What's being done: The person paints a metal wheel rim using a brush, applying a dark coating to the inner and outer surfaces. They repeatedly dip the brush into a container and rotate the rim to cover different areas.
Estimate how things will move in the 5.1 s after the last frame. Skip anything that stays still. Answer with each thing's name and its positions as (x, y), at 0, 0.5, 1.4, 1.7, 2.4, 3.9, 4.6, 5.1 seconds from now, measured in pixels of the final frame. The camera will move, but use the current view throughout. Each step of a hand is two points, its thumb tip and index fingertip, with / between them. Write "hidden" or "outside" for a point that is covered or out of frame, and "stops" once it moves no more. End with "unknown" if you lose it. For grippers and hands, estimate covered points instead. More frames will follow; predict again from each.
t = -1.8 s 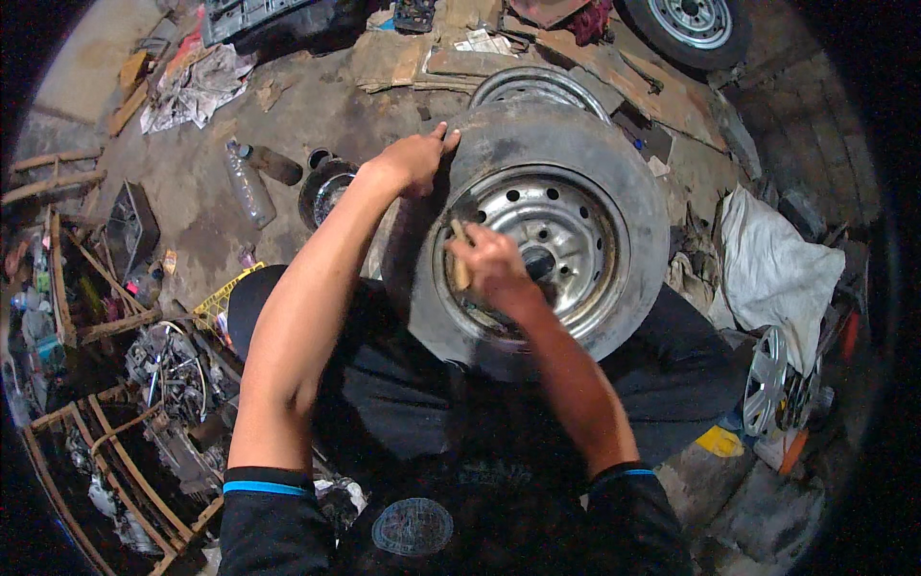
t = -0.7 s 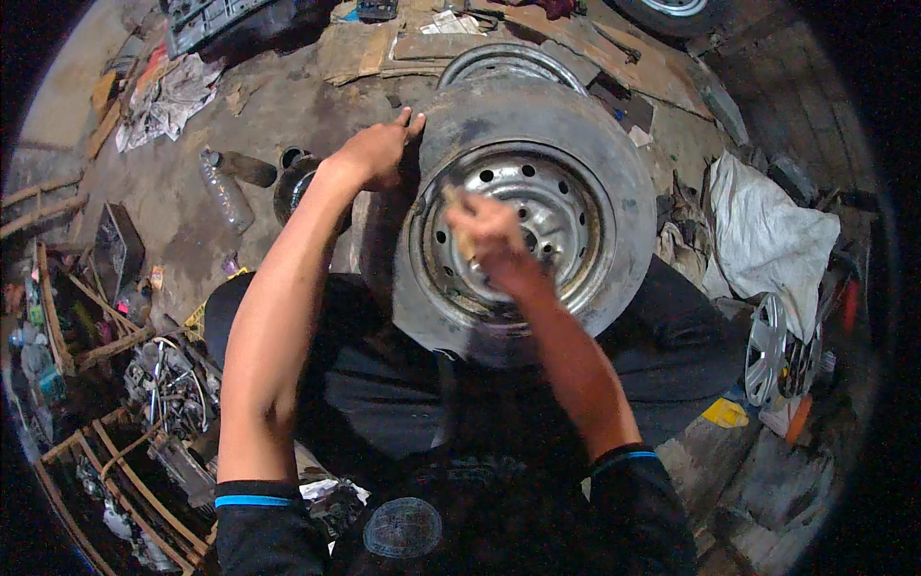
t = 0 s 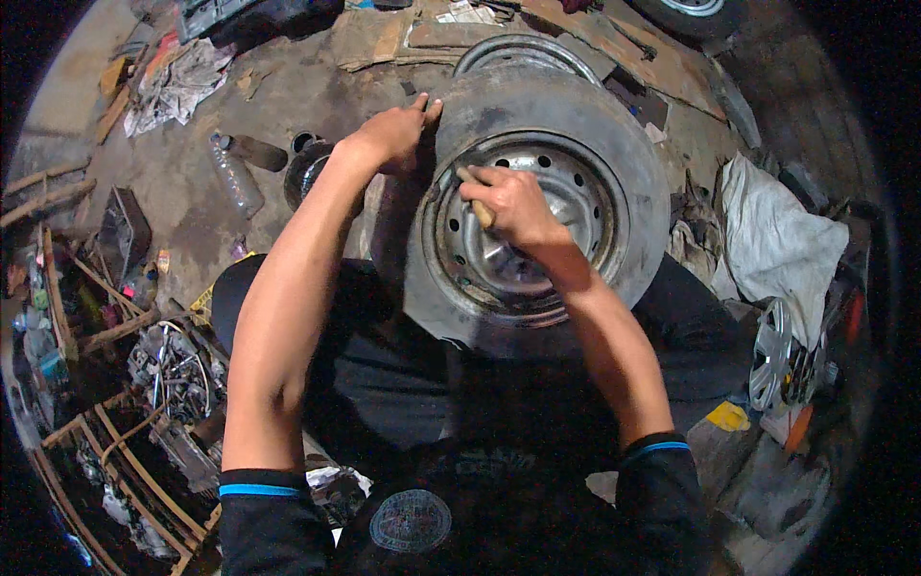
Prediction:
wooden-handled paintbrush: (473, 192) (467, 205) (528, 172) (525, 170) (531, 171) (468, 220) (467, 203) (495, 180)
right hand: (468, 214)/(462, 203) (468, 217)/(463, 201) (511, 182)/(506, 170) (508, 188)/(505, 175) (506, 186)/(502, 175) (464, 215)/(471, 207) (464, 219)/(460, 206) (482, 193)/(480, 188)

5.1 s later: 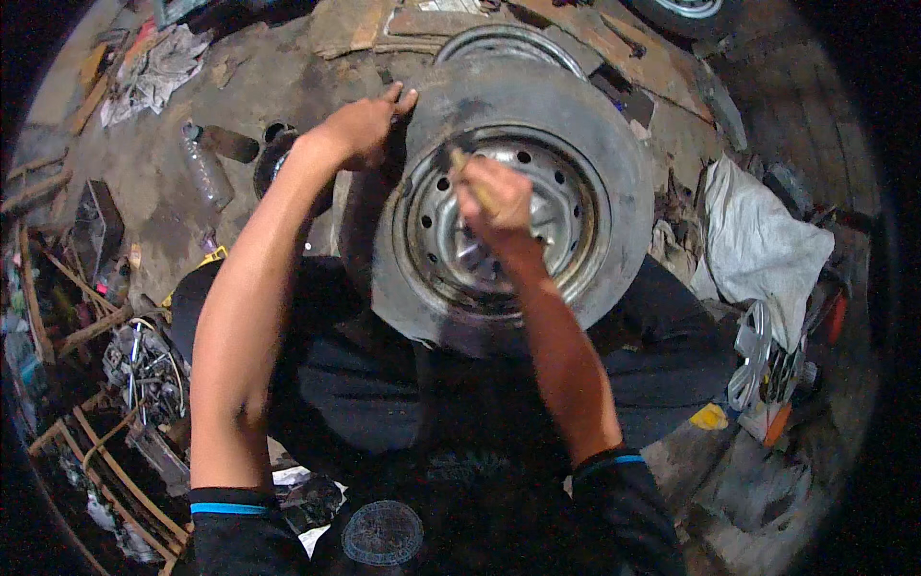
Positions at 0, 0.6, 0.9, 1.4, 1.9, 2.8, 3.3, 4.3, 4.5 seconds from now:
wooden-handled paintbrush: (469, 173) (478, 170) (484, 168) (443, 192) (515, 178) (488, 170) (496, 167) (495, 166) (444, 192)
dark-stained plastic bottle: (226, 143) (226, 143) (226, 143) (226, 143) (226, 143) (257, 153) (424, 295) (414, 289) (352, 280)
left hand: (362, 145)/(414, 92) (366, 146)/(415, 91) (363, 149)/(416, 91) (299, 141)/(347, 88) (241, 192)/(221, 190) (231, 97)/(236, 100) (447, 218)/(449, 245) (435, 210)/(428, 235) (389, 200)/(367, 217)
right hand: (455, 186)/(453, 181) (469, 180)/(468, 170) (469, 180)/(465, 173) (452, 199)/(450, 186) (492, 184)/(495, 181) (475, 177)/(478, 169) (485, 173)/(490, 164) (478, 174)/(483, 165) (447, 196)/(445, 182)

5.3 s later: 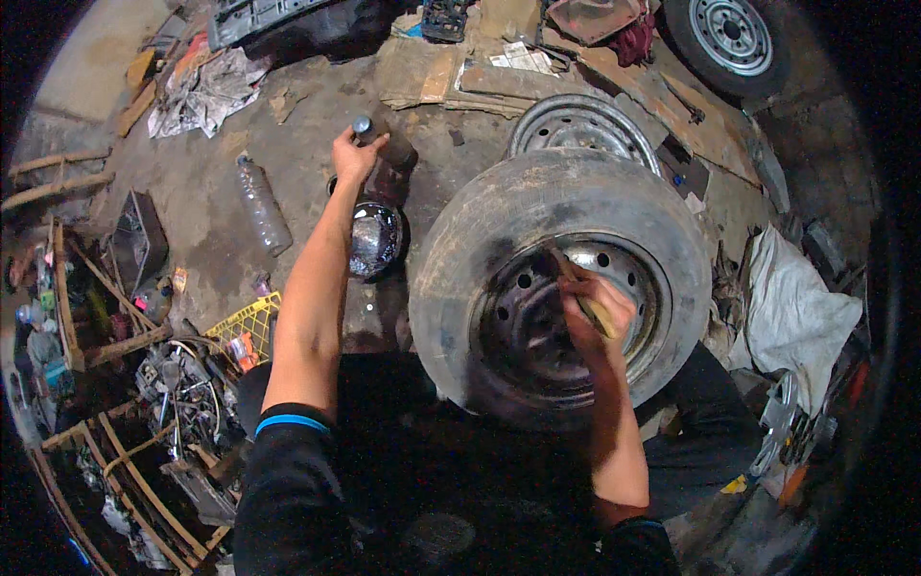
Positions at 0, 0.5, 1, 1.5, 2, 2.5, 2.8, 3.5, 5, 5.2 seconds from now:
wooden-handled paintbrush: (578, 288) (530, 307) (537, 287) (514, 309) (568, 278) (583, 279) (607, 279) (607, 280) (621, 278) (602, 279)
left hand: (387, 137)/(366, 129) (384, 152)/(357, 149) (489, 187)/(470, 167) (490, 186)/(473, 163) (491, 183)/(472, 162) (487, 185)/(470, 165) (483, 189)/(469, 169) (490, 189)/(477, 156) (555, 184)/(565, 151) (550, 185)/(563, 150)
right hand: (559, 300)/(560, 284) (531, 312)/(530, 303) (534, 301)/(531, 283) (516, 313)/(509, 297) (556, 292)/(559, 282) (564, 289)/(576, 283) (581, 285)/(588, 282) (595, 271)/(598, 275) (611, 271)/(614, 272) (596, 275)/(601, 278)

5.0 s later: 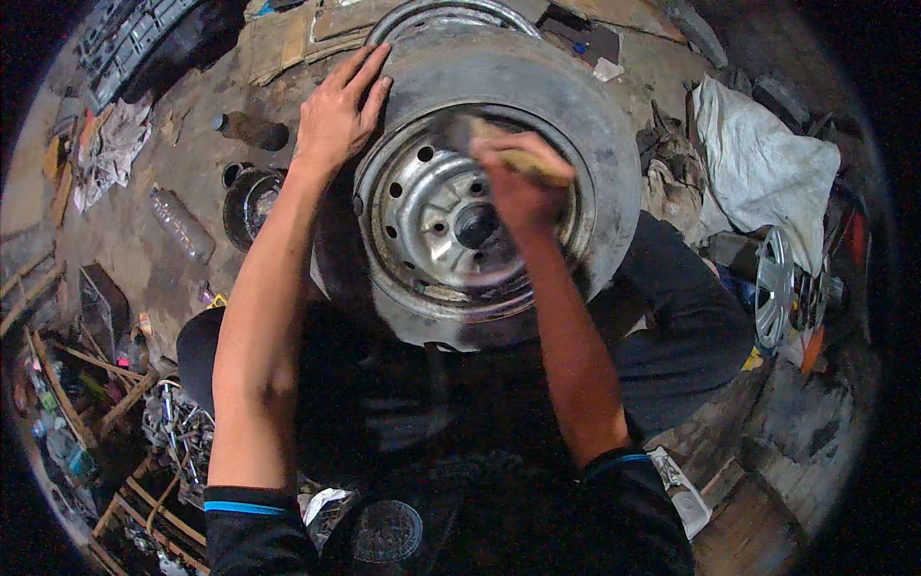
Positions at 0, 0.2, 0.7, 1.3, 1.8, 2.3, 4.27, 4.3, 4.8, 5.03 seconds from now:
wooden-handled paintbrush: (501, 148) (475, 155) (514, 146) (444, 168) (501, 135) (455, 158) (438, 169) (456, 158) (437, 189) (477, 157)
left hand: (390, 81)/(390, 45) (386, 83)/(387, 45) (347, 158)/(354, 110) (347, 147)/(359, 112) (340, 152)/(362, 108) stops
right hand: (484, 144)/(490, 144) (466, 153)/(474, 155) (487, 146)/(489, 143) (442, 163)/(448, 160) (474, 132)/(480, 139) (448, 151)/(458, 149) (429, 166)/(432, 169) (443, 155)/(447, 159) (418, 179)/(428, 181) (440, 168)/(451, 168)

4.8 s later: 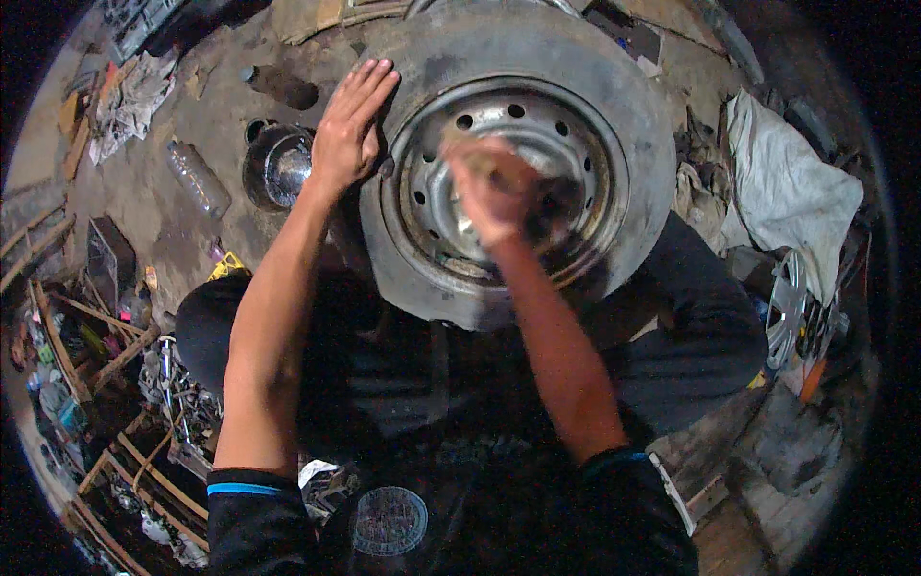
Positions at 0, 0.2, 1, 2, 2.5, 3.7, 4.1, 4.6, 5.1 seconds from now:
wooden-handled paintbrush: (468, 158) (512, 130) (514, 131) (475, 144) (431, 209) (426, 215) (443, 220) (436, 186) (436, 235)
right hand: (449, 147)/(459, 149) (473, 137)/(485, 139) (486, 137)/(495, 147) (456, 149)/(468, 155) (416, 197)/(429, 200) (411, 218)/(421, 216) (429, 219)/(440, 218) (418, 192)/(431, 198) (429, 228)/(435, 224)

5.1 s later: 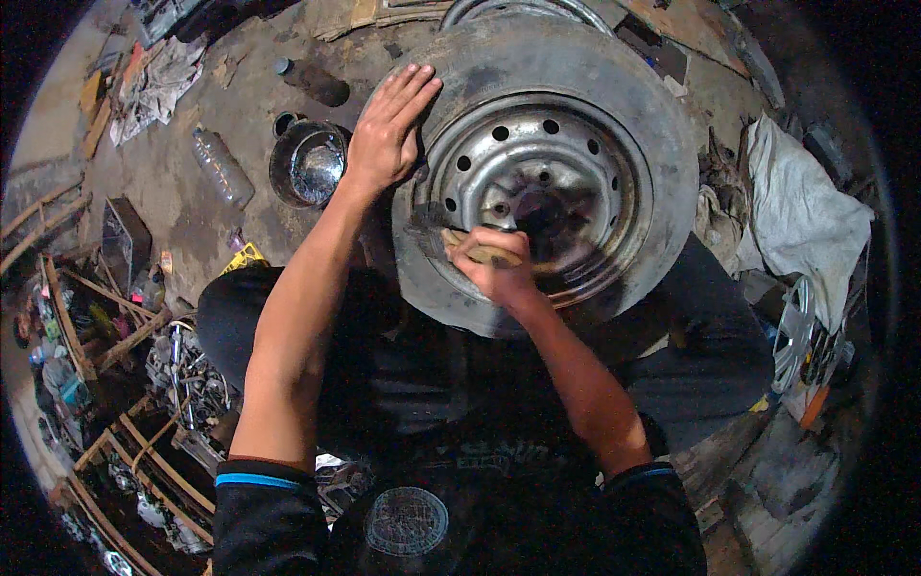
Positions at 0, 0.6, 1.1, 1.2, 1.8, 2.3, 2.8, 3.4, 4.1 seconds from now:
wooden-handled paintbrush: (466, 242) (479, 227) (480, 250) (470, 211) (456, 266) (451, 250) (479, 260) stops
right hand: (460, 234)/(467, 231) (469, 225)/(476, 226) (459, 251)/(469, 247) (462, 224)/(470, 222) (437, 271)/(436, 252) (441, 249)/(451, 248) (464, 259)/(473, 256) (465, 257)/(475, 253) (465, 263)/(477, 260)

